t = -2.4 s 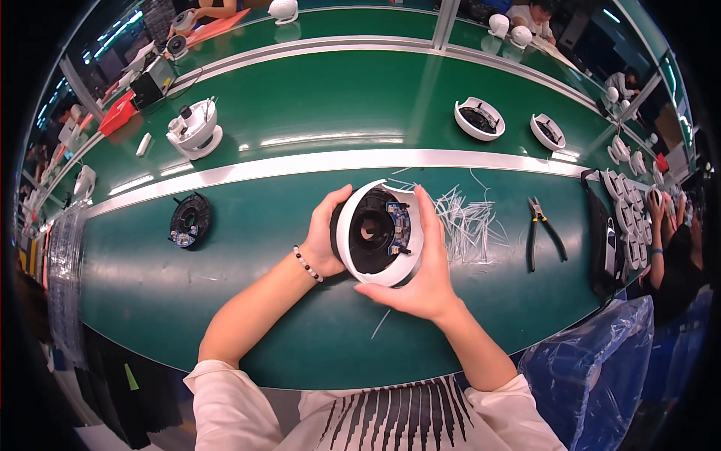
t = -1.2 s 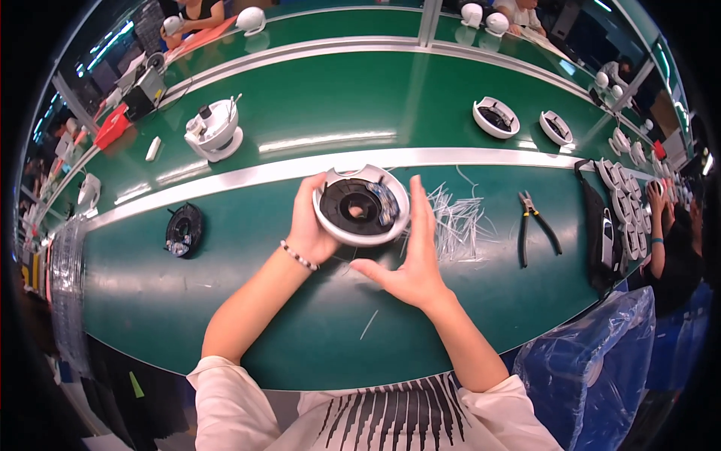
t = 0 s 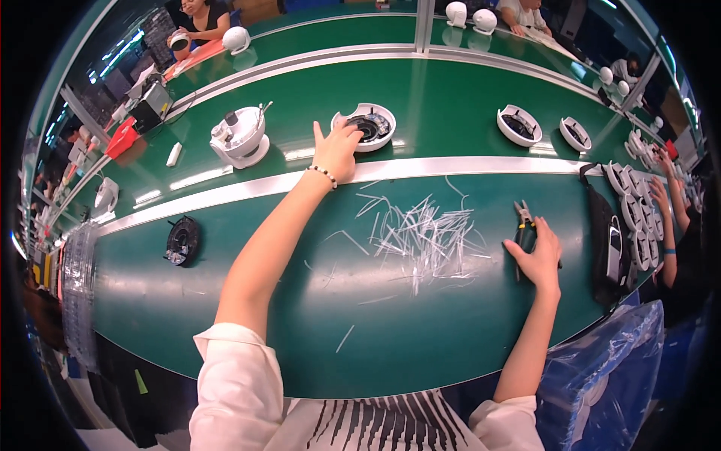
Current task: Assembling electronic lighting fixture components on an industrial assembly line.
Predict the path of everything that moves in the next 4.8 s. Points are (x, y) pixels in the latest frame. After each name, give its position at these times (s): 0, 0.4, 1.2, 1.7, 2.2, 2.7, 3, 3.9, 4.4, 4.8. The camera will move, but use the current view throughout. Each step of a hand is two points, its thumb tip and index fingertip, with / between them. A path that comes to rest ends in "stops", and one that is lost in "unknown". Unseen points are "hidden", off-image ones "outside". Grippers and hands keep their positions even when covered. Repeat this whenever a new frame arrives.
white ring housing with black circuit module: (366, 126) (401, 117) (446, 120) (501, 254) (475, 257) (479, 135) (457, 120) (515, 126) stops
white fixture body with motor and wires: (240, 136) (240, 136) (240, 136) (240, 136) (240, 136) (240, 136) (240, 136) (358, 103) (426, 123) (443, 142)
black and yellow cutting pliers: (525, 231) (525, 231) (525, 231) (525, 231) (525, 231) (525, 231) (525, 231) (546, 230) (582, 210) (503, 232)
left hand: (348, 153)/(360, 135) (367, 137)/(369, 118) (417, 145)/(417, 125) (423, 257)/(436, 239) (430, 270)/(443, 251) (449, 156)/(449, 138) (442, 151)/(447, 131) (361, 127)/(366, 116) (413, 148)/(412, 127) (416, 165)/(423, 151)
right hand: (510, 245)/(540, 220) (510, 248)/(541, 221) (540, 235)/(573, 214) (467, 264)/(496, 210) (463, 272)/(493, 230) (512, 218)/(556, 187) (509, 263)/(544, 229) (529, 243)/(547, 234) (567, 254)/(560, 209) (514, 277)/(491, 233)

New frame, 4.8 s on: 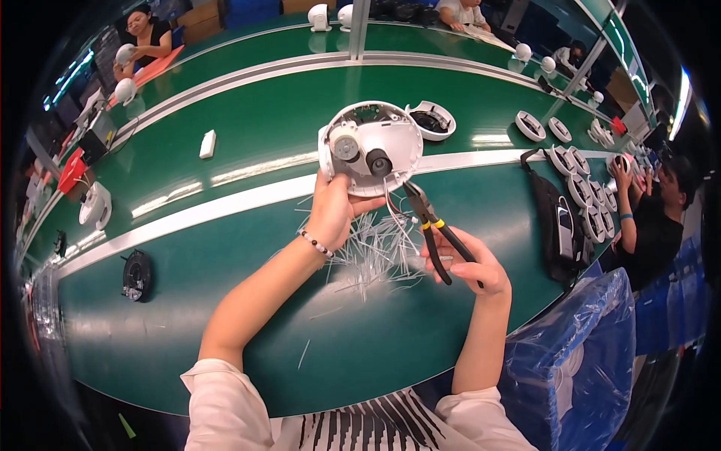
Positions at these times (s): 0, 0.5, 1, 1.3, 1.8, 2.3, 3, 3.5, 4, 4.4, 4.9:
white fixture body with motor and wires: (372, 147) (364, 149) (371, 156) (348, 143) (300, 119) (342, 109) stops
white fixture body with motor and wires: (96, 205) (96, 205) (96, 205) (96, 205) (96, 205) (96, 205) (117, 187) (247, 198) (306, 210) (355, 168) (321, 108)
black and yellow cutting pliers: (434, 229) (403, 226) (391, 228) (379, 229) (389, 218) (391, 225) (368, 243) (287, 277) (323, 255) (332, 295) (336, 291)
left hand: (348, 172)/(354, 158) (355, 182)/(341, 153) (364, 184)/(346, 151) (344, 170)/(327, 143) (295, 126)/(294, 135) (264, 137)/(251, 134) (133, 177)/(132, 178) (233, 229)/(228, 174) (270, 244)/(273, 176) (304, 230)/(291, 168) (279, 134)/(281, 118)
right hand: (456, 271)/(429, 230) (410, 257)/(406, 229) (401, 245)/(396, 238) (403, 247)/(395, 233) (427, 236)/(417, 215) (436, 228)/(425, 205) (423, 226)/(413, 208) (376, 282)/(345, 254) (388, 242)/(330, 246) (418, 241)/(378, 237) (439, 236)/(380, 224)

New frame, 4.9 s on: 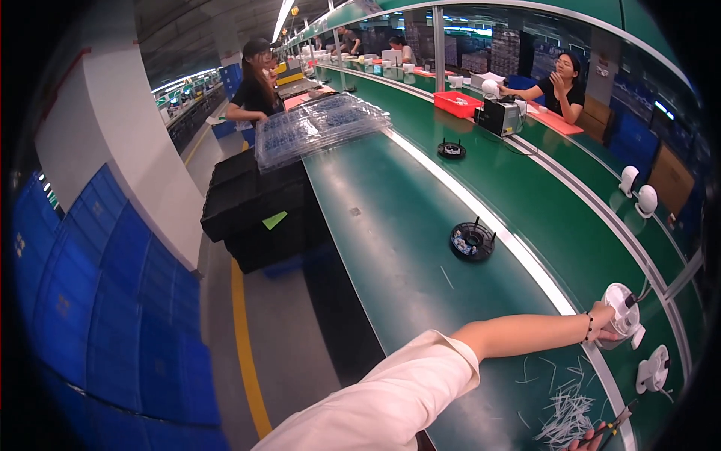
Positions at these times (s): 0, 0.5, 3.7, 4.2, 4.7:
white fixture body with motor and wires: (620, 312) (642, 368) stops
black and yellow cutting pliers: (609, 430) (600, 431) hidden (459, 379) (459, 379)
left hand: (615, 315)/(621, 306) (606, 344)/(600, 343) (515, 281)/(515, 278) (519, 289)/(524, 293) (517, 291)/(522, 293)

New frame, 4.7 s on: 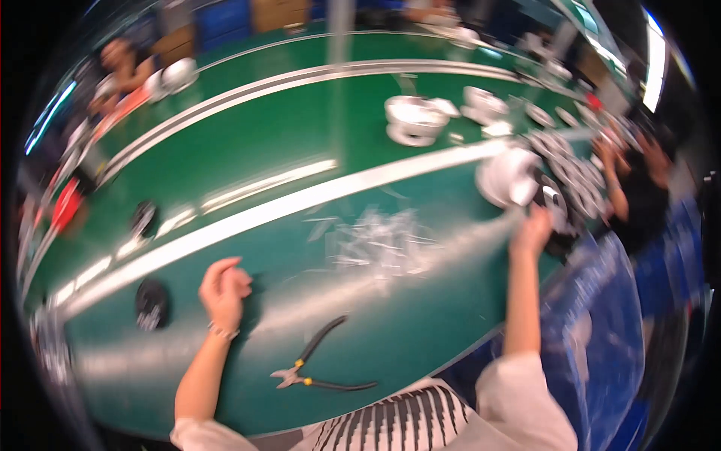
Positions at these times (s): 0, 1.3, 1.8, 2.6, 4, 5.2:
round black circuit module: (144, 219) hidden (179, 286) stops
stack of white plastic rings: hidden hidden (576, 343) (534, 236) (537, 214) (537, 214)
stack of white plastic rings: hidden hidden hidden hidden (555, 338) (526, 252)
right hand: (529, 209)/(540, 206) (529, 372)/(540, 371) (571, 350)/(585, 330) (554, 249)/(544, 247) (539, 342)/(554, 335) (549, 283)/(542, 260)

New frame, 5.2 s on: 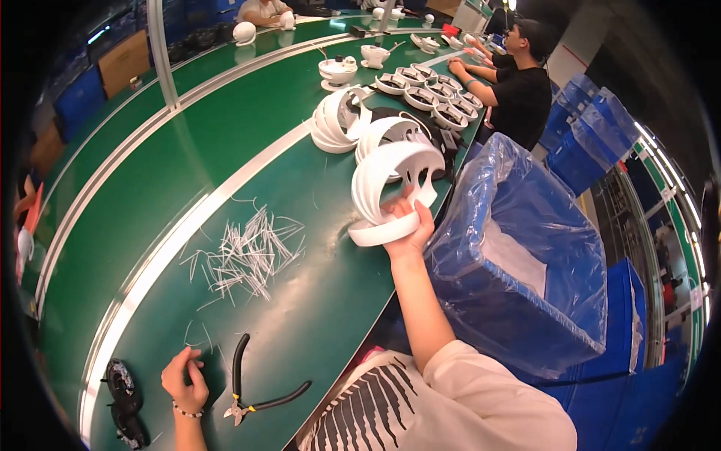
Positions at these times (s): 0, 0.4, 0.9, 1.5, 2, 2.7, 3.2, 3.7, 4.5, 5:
stack of white plastic rings: (394, 189) (392, 255) (386, 242) (386, 236) (414, 205) (426, 183) stops
stack of white plastic rings: hidden hidden hidden hidden hidden hidden hidden hidden (327, 161) (300, 155)
left hand: (188, 363)/(187, 350) (194, 370)/(197, 362) (232, 338)/(225, 304) (372, 211)/(368, 212) (399, 206)/(382, 213) (360, 276)/(348, 221) (282, 344)/(249, 298) (225, 374)/(181, 344) (192, 406)/(150, 396) (192, 402)/(150, 389)
right hand: (431, 205)/(412, 188) (412, 251)/(405, 238) (405, 239)/(407, 229) (403, 255)/(417, 234) (403, 306)/(436, 262) unknown

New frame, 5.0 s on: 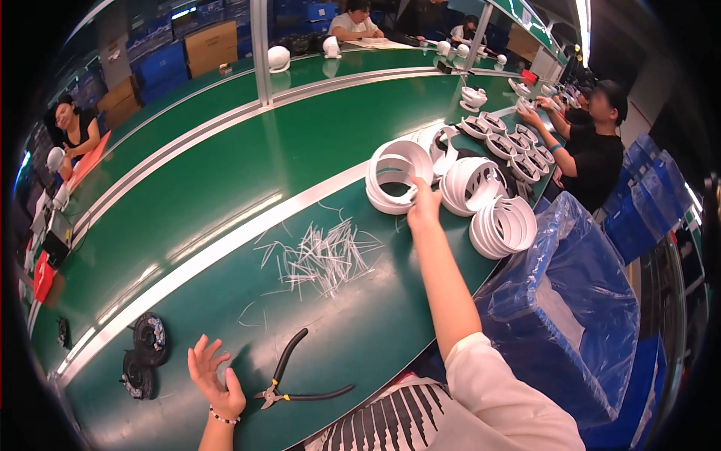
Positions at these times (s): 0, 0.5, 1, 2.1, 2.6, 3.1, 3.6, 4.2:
stack of white plastic rings: hidden hidden hidden hidden (456, 233) (447, 204) stops
left hand: (227, 370)/(190, 346) (214, 370)/(174, 346) (222, 370)/(183, 354) (244, 370)/(215, 347) (228, 375)/(202, 351) (225, 378)/(200, 352) (210, 363)/(176, 344) (211, 375)/(196, 354)
right hand: (411, 176)/(430, 183) (505, 271)/(538, 225) (509, 314)/(503, 298) unknown

